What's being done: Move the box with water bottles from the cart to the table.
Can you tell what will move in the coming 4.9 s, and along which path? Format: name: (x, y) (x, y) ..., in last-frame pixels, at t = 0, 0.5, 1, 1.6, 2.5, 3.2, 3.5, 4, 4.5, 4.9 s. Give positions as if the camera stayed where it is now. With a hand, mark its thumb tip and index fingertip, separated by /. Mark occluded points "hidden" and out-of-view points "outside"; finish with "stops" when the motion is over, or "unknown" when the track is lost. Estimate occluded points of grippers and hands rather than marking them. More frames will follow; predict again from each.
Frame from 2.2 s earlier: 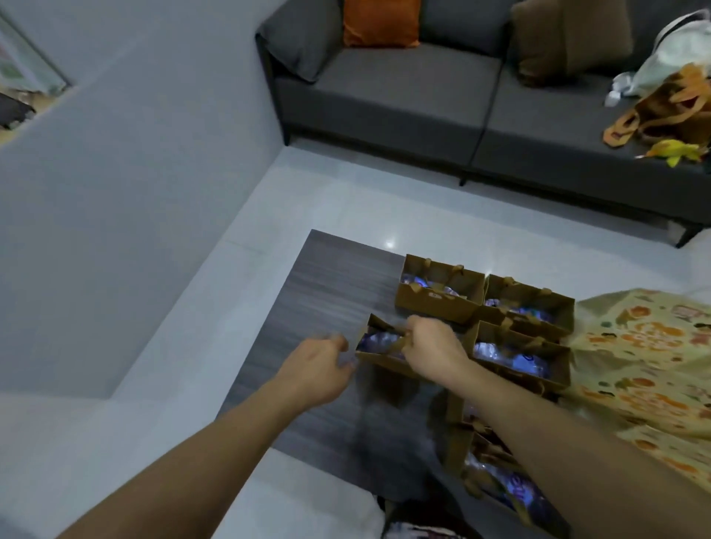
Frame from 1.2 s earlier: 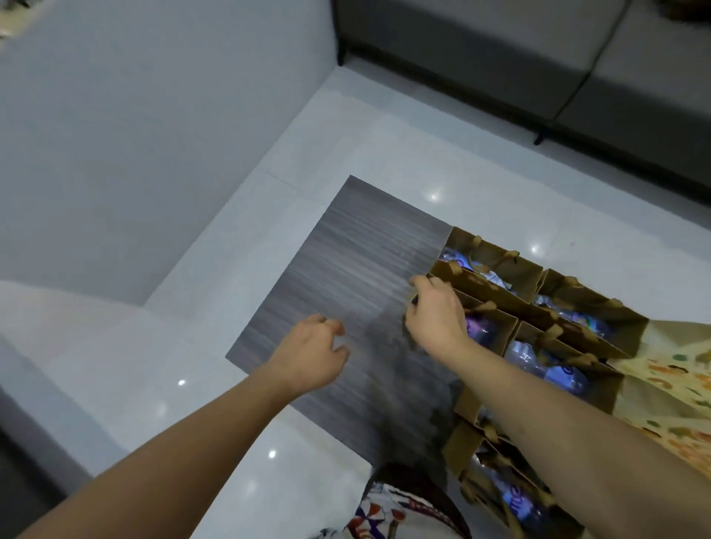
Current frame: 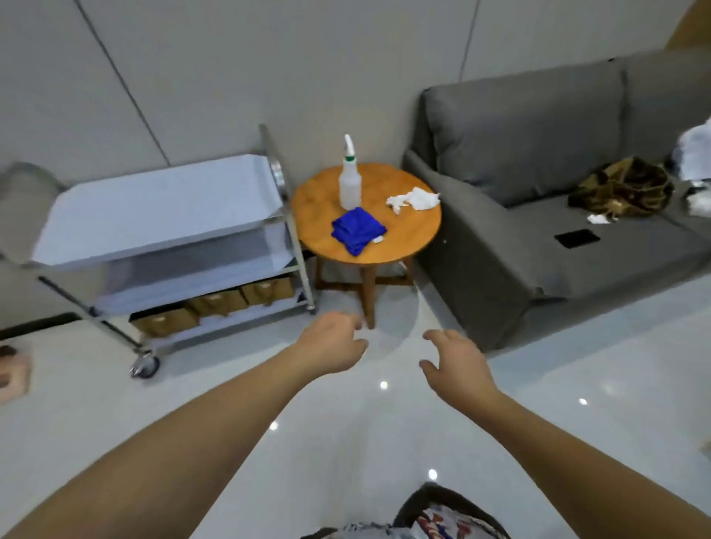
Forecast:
brown paper bag with water bottle: (268, 290) (268, 290) (268, 290) (268, 290) (267, 292) (268, 297) (267, 297) (265, 307) (274, 351) (281, 319)
left hand: (367, 338)/(359, 322) (244, 302)/(235, 297) (251, 288)/(244, 289) (259, 323)/(255, 321) (250, 284)/(253, 292) (247, 301)/(247, 305) (245, 299)/(247, 304) (252, 309)/(251, 311) (267, 353)/(264, 360) (271, 333)/(266, 335)
right hand: (420, 355)/(423, 328) (292, 298)/(289, 283) (283, 287)/(283, 278) (269, 316)/(270, 308) (277, 329)/(267, 328) (269, 300)/(265, 291) (260, 301)/(266, 301) (261, 329)/(264, 333) (281, 348)/(283, 347) (284, 332)/(283, 331)

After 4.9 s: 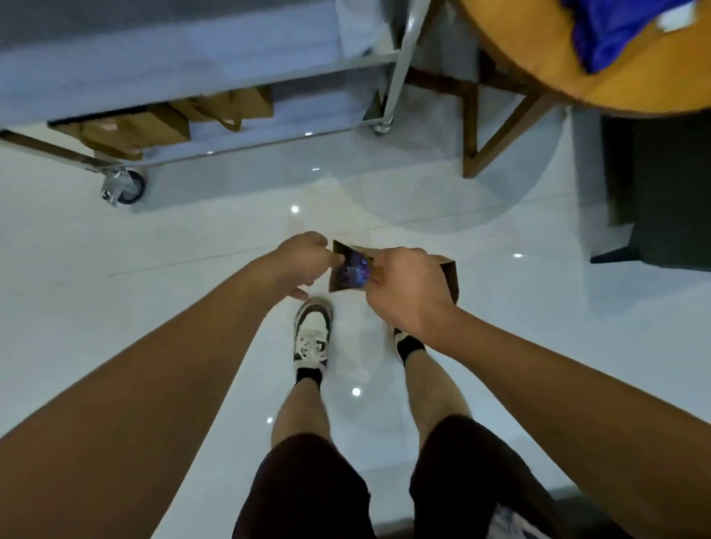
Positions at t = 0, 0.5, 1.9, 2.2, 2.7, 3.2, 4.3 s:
brown paper bag with water bottle: (389, 276) hidden hidden hidden outside outside hidden

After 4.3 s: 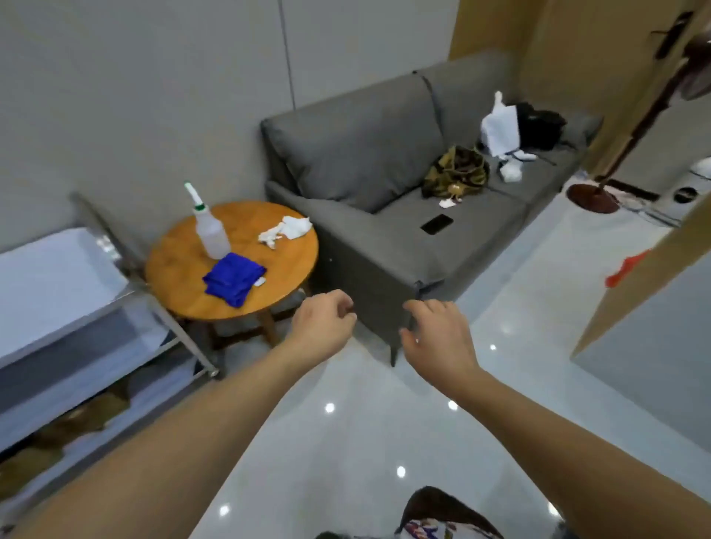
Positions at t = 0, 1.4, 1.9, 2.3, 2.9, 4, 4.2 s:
brown paper bag with water bottle: hidden hidden hidden hidden (133, 369) (143, 368) (145, 378)
left hand: (354, 310)/(353, 300) (39, 380)/(24, 381) (18, 429)/(18, 428) (57, 459)/(58, 458) (145, 434)/(143, 429) (134, 377)/(133, 378) (136, 392)/(135, 386)
right hand: (401, 322)/(405, 298) (111, 344)/(108, 335) (84, 396)/(89, 382) (104, 428)/(108, 415) (162, 414)/(161, 405) (161, 393)/(170, 393) (159, 394)/(166, 392)

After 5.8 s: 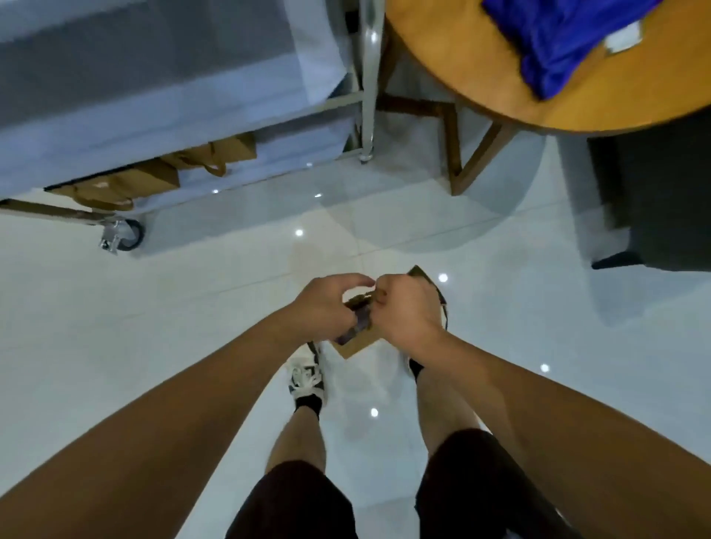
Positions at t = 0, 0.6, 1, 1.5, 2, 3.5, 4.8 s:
brown paper bag with water bottle: (383, 317) hidden hidden hidden outside outside hidden

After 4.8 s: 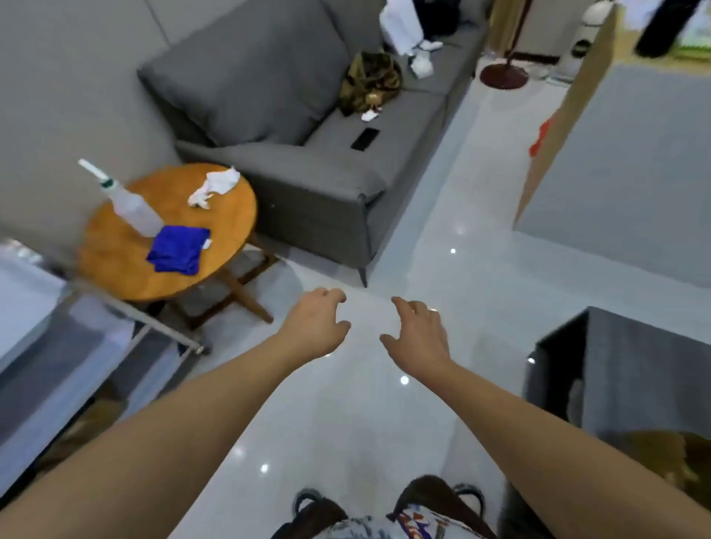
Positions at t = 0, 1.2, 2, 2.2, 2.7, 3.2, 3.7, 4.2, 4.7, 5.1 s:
brown paper bag labeled 4: hidden (83, 431) (83, 431) (83, 431) (81, 433) (79, 443) (96, 442) (87, 450) (72, 485) outside
left hand: (349, 318)/(344, 293) (12, 444)/outside (112, 459)/(102, 459) (115, 450)/(106, 450) (103, 464)/(80, 459) (92, 451)/(90, 447) (114, 446)/(106, 449) (96, 450)/(76, 454) (58, 456)/(54, 454) (27, 475)/(12, 481)
right hand: (384, 330)/(397, 295) (63, 429)/(54, 410) (116, 445)/(97, 436) (114, 442)/(95, 435) (121, 436)/(114, 434) (108, 442)/(104, 442) (111, 435)/(109, 436) (93, 455)/(98, 453) (55, 456)/(43, 452) (61, 455)/(74, 442)

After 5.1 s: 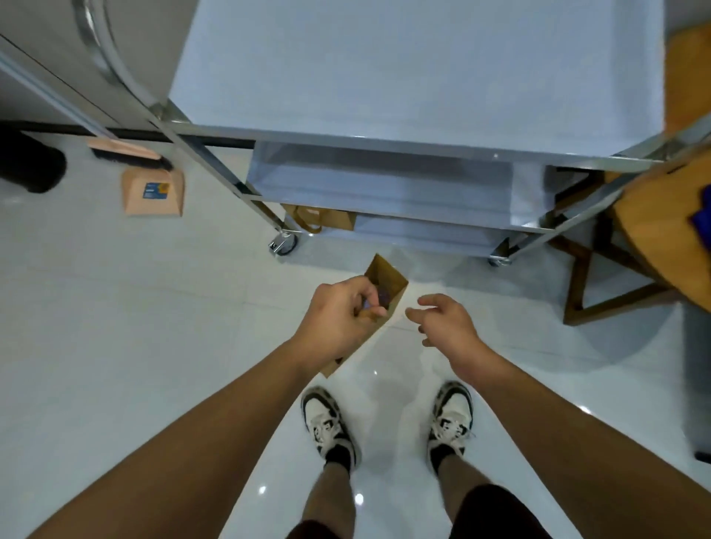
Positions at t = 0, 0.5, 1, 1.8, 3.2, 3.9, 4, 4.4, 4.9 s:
brown paper bag labeled 4: (367, 306) (459, 366) outside hidden hidden hidden hidden hidden hidden
left hand: (383, 312)/(375, 308) (554, 315)/(551, 294) outside unknown
right hand: (404, 308)/(415, 300) (561, 345)/(561, 365) outside unknown

